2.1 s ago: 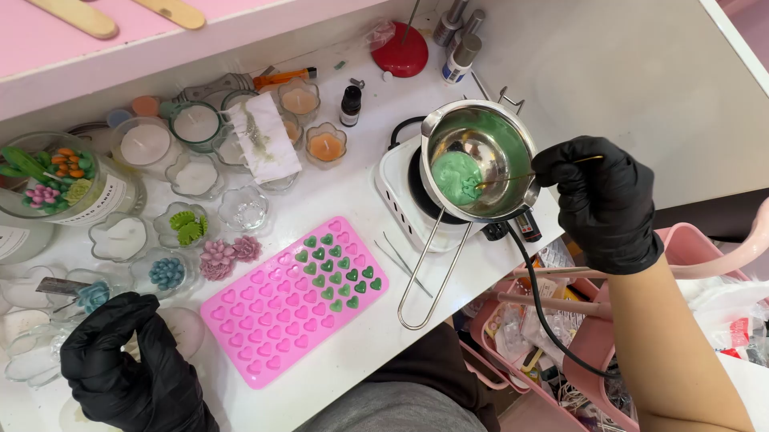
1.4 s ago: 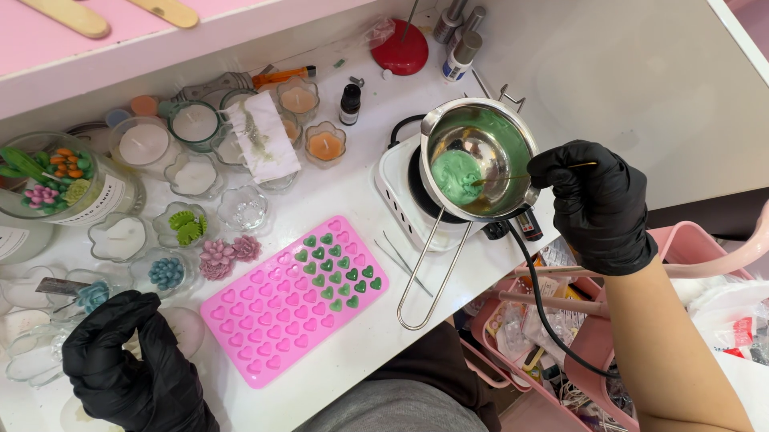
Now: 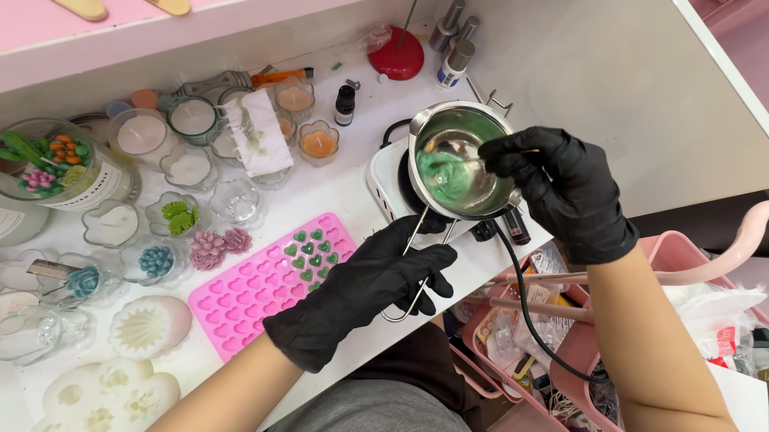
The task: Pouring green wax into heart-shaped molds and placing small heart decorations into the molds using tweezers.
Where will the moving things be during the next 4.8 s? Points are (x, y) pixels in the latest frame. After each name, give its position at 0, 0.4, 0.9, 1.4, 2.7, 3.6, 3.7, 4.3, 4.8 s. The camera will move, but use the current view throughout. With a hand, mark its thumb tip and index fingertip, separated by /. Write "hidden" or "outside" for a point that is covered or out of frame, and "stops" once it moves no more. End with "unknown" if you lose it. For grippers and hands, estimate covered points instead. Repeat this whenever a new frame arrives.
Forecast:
small long-handled gold spoon: (490, 156) (492, 149) (512, 155) (493, 155) (509, 132) (503, 153) (498, 153) (498, 146) (516, 123)
left hand: (445, 252)/(445, 230) (443, 250)/(449, 241) (439, 256)/(440, 265) (438, 255)/(448, 268) stops
right hand: (517, 162)/(514, 144) (522, 152)/(518, 135) (537, 145)/(523, 138) (518, 144)/(511, 133) (538, 120)/(532, 106) (523, 133)/(516, 136) (519, 132)/(512, 134) (515, 124)/(506, 123) (541, 109)/(530, 106)

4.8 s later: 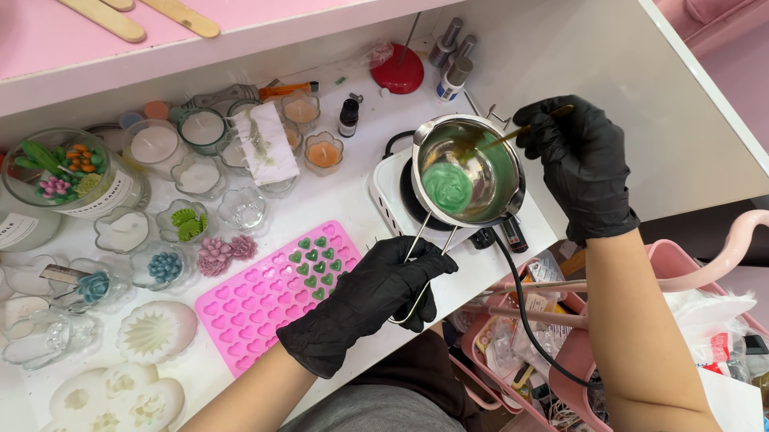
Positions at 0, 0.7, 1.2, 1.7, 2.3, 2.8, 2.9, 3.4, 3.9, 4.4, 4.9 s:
small long-handled gold spoon: (514, 133) (519, 148) (526, 175) (521, 155) (521, 174) (519, 174) (532, 160) (533, 154) (527, 163) (522, 175) (512, 159)
left hand: (438, 260)/(450, 271) (440, 262)/(451, 272) (449, 274)/(451, 282) (448, 268)/(457, 275) (446, 271)/(455, 279) stops
right hand: (537, 120)/(527, 118) (544, 126)/(535, 124) (557, 151)/(549, 145) (554, 141)/(538, 140) (557, 139)/(544, 141) (560, 144)/(553, 140) (566, 134)/(555, 137) (566, 130)/(552, 134) (560, 132)/(544, 137) (562, 139)/(547, 143) (551, 143)/(540, 139)

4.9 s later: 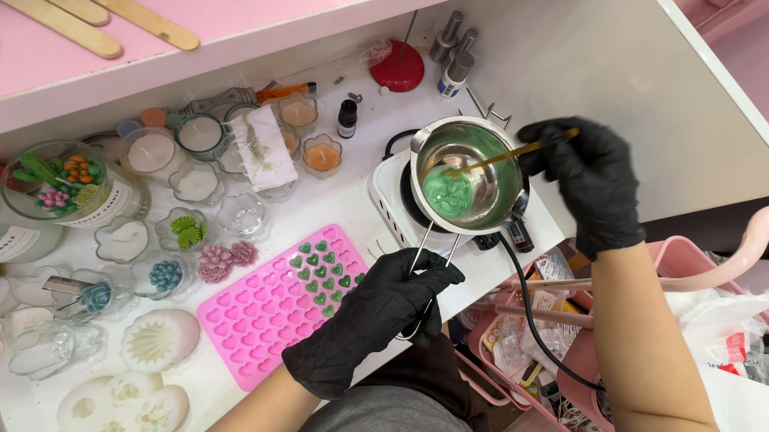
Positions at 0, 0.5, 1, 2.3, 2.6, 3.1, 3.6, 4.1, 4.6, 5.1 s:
stainless steel melting pot with wire handle: (467, 176) (466, 176) (466, 181) (273, 211) (285, 226) (293, 230) (303, 233) (278, 224) stops
small long-handled gold spoon: (512, 154) (524, 153) (540, 188) (385, 224) (384, 242) (390, 242) (404, 247) (427, 253) stops
left hand: (446, 275)/(457, 282) (445, 260)/(467, 267) (450, 267)/(463, 269) (289, 357)/(297, 325) (292, 351)/(297, 328) (301, 351)/(306, 324) (308, 348)/(314, 323) (295, 337)/(300, 314) (301, 341)/(307, 315) (299, 343)/(304, 313)
right hand: (552, 136)/(541, 133) (571, 137)/(556, 130) (597, 193)/(579, 183) (434, 223)/(427, 208) (420, 238)/(411, 229) (432, 239)/(421, 235) (447, 246)/(436, 241) (468, 256)/(456, 249) (466, 256)/(456, 250) (463, 263)/(456, 251)

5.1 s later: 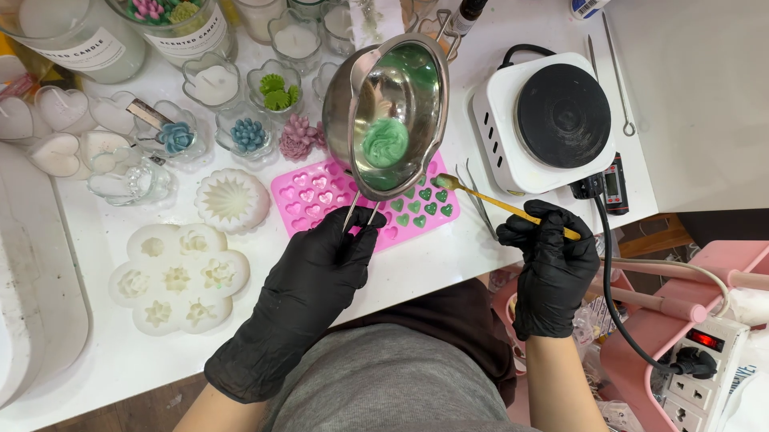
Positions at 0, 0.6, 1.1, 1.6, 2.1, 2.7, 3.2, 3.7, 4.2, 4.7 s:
stainless steel melting pot with wire handle: (386, 116) (404, 137) (416, 145) (387, 127) (391, 131) (422, 151) (388, 127) (388, 126) (391, 128) (412, 142)
small long-handled gold spoon: (507, 208) (509, 185) (484, 186) (508, 203) (511, 198) (481, 187) (507, 198) (512, 203) (517, 190) (483, 179)
left hand: (372, 249)/(381, 222) (378, 257)/(386, 235) (386, 258)/(389, 239) (367, 256)/(377, 225) (374, 252)/(382, 229) (388, 264)/(394, 239) (370, 249)/(378, 224) (368, 254)/(377, 227) (372, 249)/(379, 228) (379, 259)/(383, 238)
right hand: (553, 223)/(546, 210) (562, 198)/(548, 187) (537, 194)/(520, 185) (558, 213)/(546, 203) (561, 211)/(549, 200) (534, 194)/(516, 185) (558, 207)/(541, 200) (554, 216)/(549, 204) (569, 199)/(552, 192) (528, 184)/(513, 175)

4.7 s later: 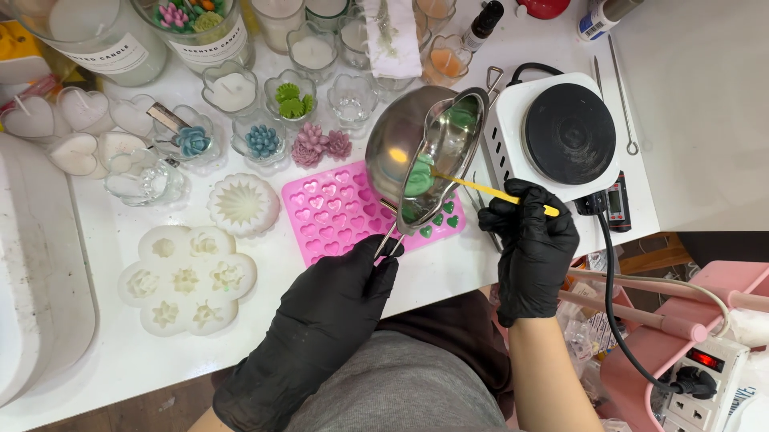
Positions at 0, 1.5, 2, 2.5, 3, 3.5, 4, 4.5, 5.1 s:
stainless steel melting pot with wire handle: (425, 154) (405, 139) (433, 160) (404, 135) (400, 125) (420, 140) (414, 130) (397, 113) (408, 122)
small long-handled gold spoon: (490, 191) (513, 190) (491, 197) (506, 196) (510, 199) (494, 182) (499, 188) (512, 197) (511, 174)
left hand: (391, 268)/(394, 247) (383, 248)/(386, 227) (396, 268)/(392, 256) (379, 244)/(380, 230) (375, 237)/(378, 216) (389, 248)/(387, 236) (381, 241)/(384, 225) (371, 231)/(375, 207) (380, 235)/(385, 216)
right hand: (535, 197)/(520, 188) (564, 204)/(547, 195) (533, 200)/(514, 192) (558, 207)/(541, 196) (552, 213)/(551, 200) (541, 194)/(534, 181) (551, 198)/(536, 190) (561, 209)/(548, 199) (566, 188)/(551, 179)

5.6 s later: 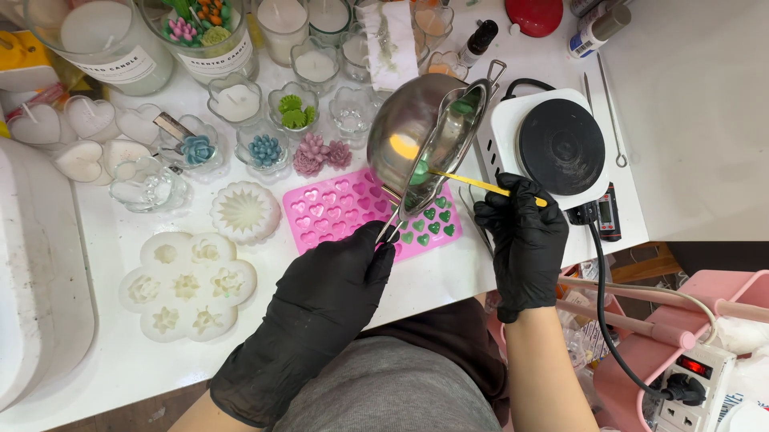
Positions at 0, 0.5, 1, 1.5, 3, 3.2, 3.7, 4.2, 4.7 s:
stainless steel melting pot with wire handle: (427, 144) (395, 122) (394, 116) (404, 125) (401, 115) (405, 121) (428, 141) (413, 128) (395, 117)
small long-handled gold spoon: (485, 186) (497, 186) (500, 194) (505, 186) (502, 196) (502, 195) (492, 180) (498, 185) (500, 195)
left hand: (389, 251)/(385, 241) (370, 234)/(370, 217) (369, 231)/(372, 209) (376, 233)/(378, 216) (374, 232)/(372, 214) (376, 235)/(371, 218) (389, 249)/(386, 234) (379, 238)/(374, 223) (369, 229)/(364, 212)
right hand: (526, 188)/(508, 182) (549, 195)/(532, 186) (541, 206)/(536, 196) (555, 195)/(539, 188) (541, 208)/(537, 197) (543, 206)/(535, 197) (532, 189)/(524, 178) (550, 194)/(533, 186) (537, 206)/(532, 195)

